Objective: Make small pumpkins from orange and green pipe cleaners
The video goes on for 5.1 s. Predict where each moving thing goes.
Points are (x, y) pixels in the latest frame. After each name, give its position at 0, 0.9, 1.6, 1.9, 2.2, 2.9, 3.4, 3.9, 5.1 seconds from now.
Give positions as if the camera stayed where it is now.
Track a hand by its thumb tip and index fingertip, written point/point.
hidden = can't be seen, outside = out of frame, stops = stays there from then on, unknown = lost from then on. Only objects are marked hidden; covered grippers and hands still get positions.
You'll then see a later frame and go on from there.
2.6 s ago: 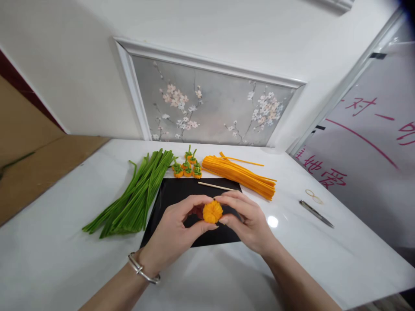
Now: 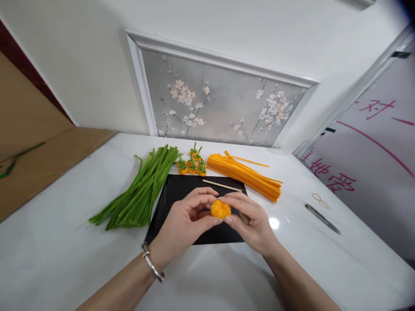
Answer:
small orange pipe-cleaner pumpkin: (220, 209) (219, 204) (219, 204) (218, 205) (218, 208) (217, 208) (218, 204) (212, 195) (196, 173)
left hand: (221, 218)/(223, 205) (219, 214)/(220, 198) (220, 216)/(224, 197) (218, 212)/(221, 200) (219, 216)/(225, 202) (221, 216)/(220, 202) (220, 220)/(219, 190) (206, 194)/(209, 188) (213, 208)/(213, 202)
right hand: (226, 218)/(219, 203) (224, 216)/(223, 197) (225, 212)/(221, 200) (226, 215)/(219, 199) (226, 213)/(219, 204) (222, 216)/(212, 203) (220, 215)/(212, 199) (231, 201)/(225, 199) (213, 171)/(210, 174)

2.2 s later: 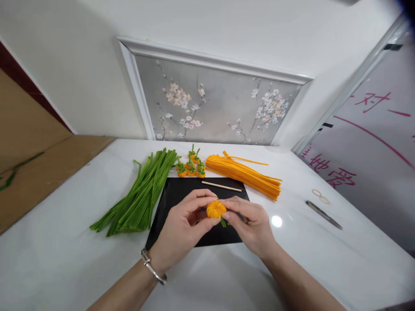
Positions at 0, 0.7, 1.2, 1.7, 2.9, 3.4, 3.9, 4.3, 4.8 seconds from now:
small orange pipe-cleaner pumpkin: (216, 210) (215, 209) (216, 206) (209, 197) (195, 177) (179, 149) (186, 158) stops
left hand: (218, 217)/(223, 203) (219, 217)/(218, 204) (219, 222)/(216, 192) (205, 196)/(207, 190) (212, 210)/(213, 203) (212, 216)/(216, 212) (214, 213)/(216, 214) (216, 210)/(217, 211) (216, 206)/(217, 208)
right hand: (224, 214)/(217, 206) (221, 218)/(210, 205) (218, 217)/(210, 201) (230, 202)/(223, 201) (211, 172)/(208, 176) (186, 147)/(184, 148) (187, 155)/(185, 154) (221, 167)/(219, 153) (245, 161)/(245, 158)

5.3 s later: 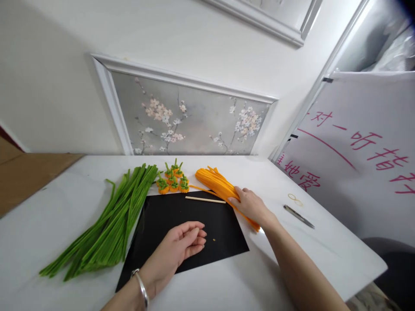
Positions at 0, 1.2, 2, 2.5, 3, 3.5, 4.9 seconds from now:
bundle of orange pipe cleaners: (227, 192) (231, 198) (227, 202) (240, 208) stops
orange pipe cleaner: hidden hidden hidden hidden (227, 180) (242, 173) (198, 231)
orange pipe cleaner: hidden hidden hidden (229, 238) (229, 238) (245, 232) outside
left hand: (204, 227)/(206, 227) (205, 216)/(209, 215) (205, 221)/(209, 222) (206, 221)/(210, 221) (215, 222)/(216, 211) (233, 218)/(232, 210) (189, 226)/(189, 240)
right hand: (231, 198)/(234, 195) (227, 199)/(229, 196) (233, 192)/(230, 191) (234, 189)/(231, 191) (236, 186)/(233, 187) (243, 176)/(241, 179) (193, 239)/(191, 218)

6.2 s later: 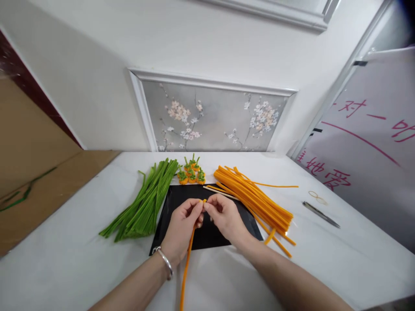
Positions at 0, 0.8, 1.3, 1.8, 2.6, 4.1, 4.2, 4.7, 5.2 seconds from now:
orange pipe cleaner: (209, 204) (208, 190) (247, 218) (209, 199) (283, 239) (284, 240) (287, 235) (284, 240) (272, 230)
orange pipe cleaner: (188, 257) (185, 245) (175, 248) (171, 252) (165, 260) hidden hidden (171, 254) (189, 223)
left hand: (205, 203)/(205, 208) (204, 190)/(201, 198) (205, 191)/(203, 200) (209, 198)/(207, 208) (210, 199)/(205, 211) (209, 209)/(208, 214) (210, 209)/(209, 215) (205, 201)/(203, 207) (207, 203)/(206, 211)
right hand: (205, 205)/(206, 208) (207, 193)/(199, 192) (209, 196)/(199, 193) (212, 200)/(201, 189) (211, 200)/(203, 197) (218, 202)/(216, 209) (218, 202)/(218, 210) (212, 201)/(206, 201) (214, 200)/(210, 205)

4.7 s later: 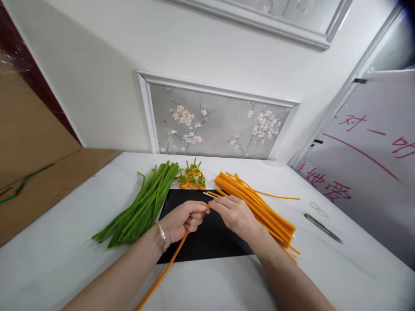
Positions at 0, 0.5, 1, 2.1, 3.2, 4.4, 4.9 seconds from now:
orange pipe cleaner: (289, 254) (276, 243) (289, 254) (280, 244) (293, 250) (291, 247) (291, 248)
orange pipe cleaner: (170, 263) (190, 231) (206, 206) (212, 208) (213, 209) (212, 206) (153, 276)
left hand: (207, 208)/(205, 214) (209, 210)/(207, 218) (212, 207)/(211, 214) (209, 212)/(209, 221) (208, 211)/(216, 212) (210, 206)/(211, 211) (211, 204)/(212, 212)
right hand: (215, 208)/(208, 208) (216, 207)/(212, 212) (218, 205)/(216, 213) (220, 206)/(216, 210) (219, 210)/(217, 218) (217, 204)/(213, 209) (217, 205)/(215, 209)

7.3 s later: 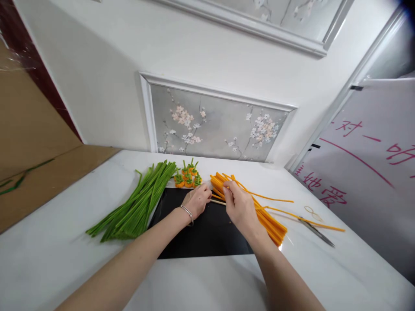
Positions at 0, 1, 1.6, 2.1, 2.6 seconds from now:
thin wooden stick: hidden hidden (217, 236) (223, 217) (207, 196)
orange pipe cleaner: (298, 217) (293, 223) (295, 227) (297, 220) (280, 211)
orange pipe cleaner: (217, 196) (196, 219) (201, 220) (202, 211) (194, 215)
right hand: (226, 189)/(222, 189) (201, 217)/(200, 220) (208, 214)/(201, 221) (208, 213)/(203, 219) (199, 226)/(202, 229)

